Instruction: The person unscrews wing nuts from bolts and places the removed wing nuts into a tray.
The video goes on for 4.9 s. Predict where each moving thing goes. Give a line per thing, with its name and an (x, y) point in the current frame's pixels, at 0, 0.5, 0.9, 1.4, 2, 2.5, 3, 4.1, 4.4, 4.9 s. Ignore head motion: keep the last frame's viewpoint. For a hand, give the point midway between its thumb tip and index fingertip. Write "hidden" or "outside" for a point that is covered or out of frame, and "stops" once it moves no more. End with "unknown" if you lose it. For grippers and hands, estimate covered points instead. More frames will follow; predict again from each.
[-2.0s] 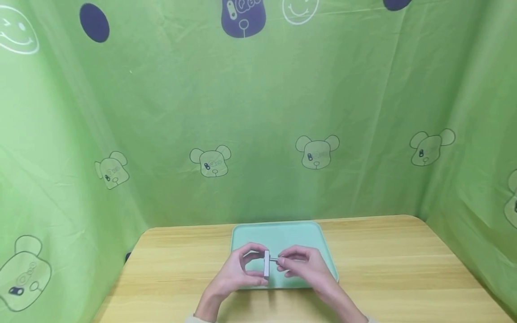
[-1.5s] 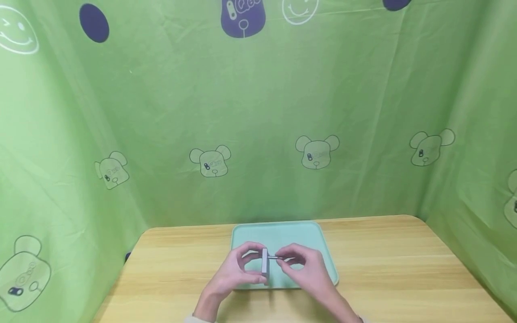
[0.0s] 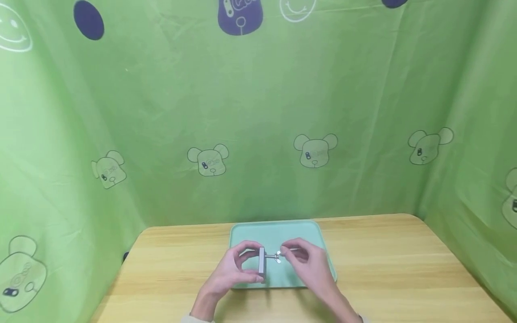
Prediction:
right hand: (293, 246) (290, 253) (290, 255) (287, 255) (287, 259) (286, 250) (292, 250) (288, 256) stops

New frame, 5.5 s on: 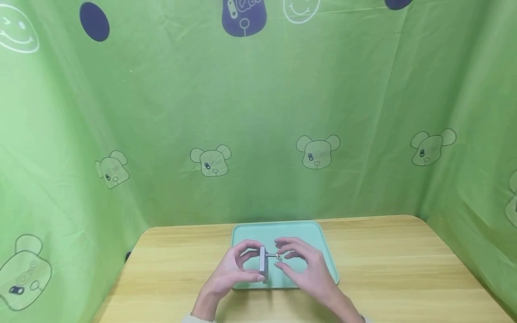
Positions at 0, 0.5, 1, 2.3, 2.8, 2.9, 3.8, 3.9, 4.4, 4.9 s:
right hand: (289, 256) (294, 250) (292, 258) (290, 259) (292, 251) (294, 248) (292, 258) stops

